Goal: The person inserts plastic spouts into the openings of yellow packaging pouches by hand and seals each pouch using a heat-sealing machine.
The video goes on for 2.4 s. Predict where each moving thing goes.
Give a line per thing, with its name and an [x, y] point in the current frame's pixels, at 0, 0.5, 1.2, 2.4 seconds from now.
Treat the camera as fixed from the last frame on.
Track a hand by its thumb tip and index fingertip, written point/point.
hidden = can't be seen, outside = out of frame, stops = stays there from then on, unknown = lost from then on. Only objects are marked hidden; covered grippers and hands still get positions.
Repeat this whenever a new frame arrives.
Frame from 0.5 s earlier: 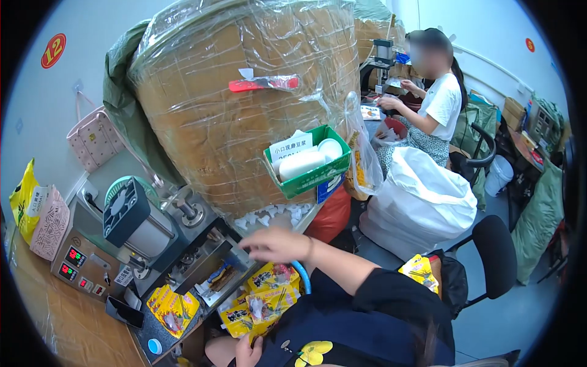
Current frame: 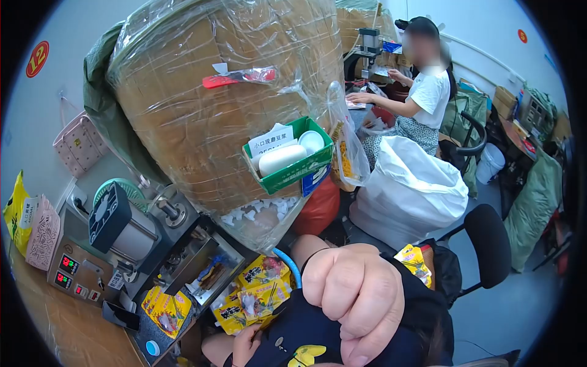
yellow printed packaging pouch: [261, 321] [256, 321] [261, 324] [248, 301]
left hand: [261, 333]/[261, 325] [256, 335]/[257, 329] [258, 336]/[261, 331] [243, 306]/[250, 299]
right hand: [345, 366]/[353, 362] outside/[329, 365] [248, 228]/[244, 224] [219, 276]/[221, 274]

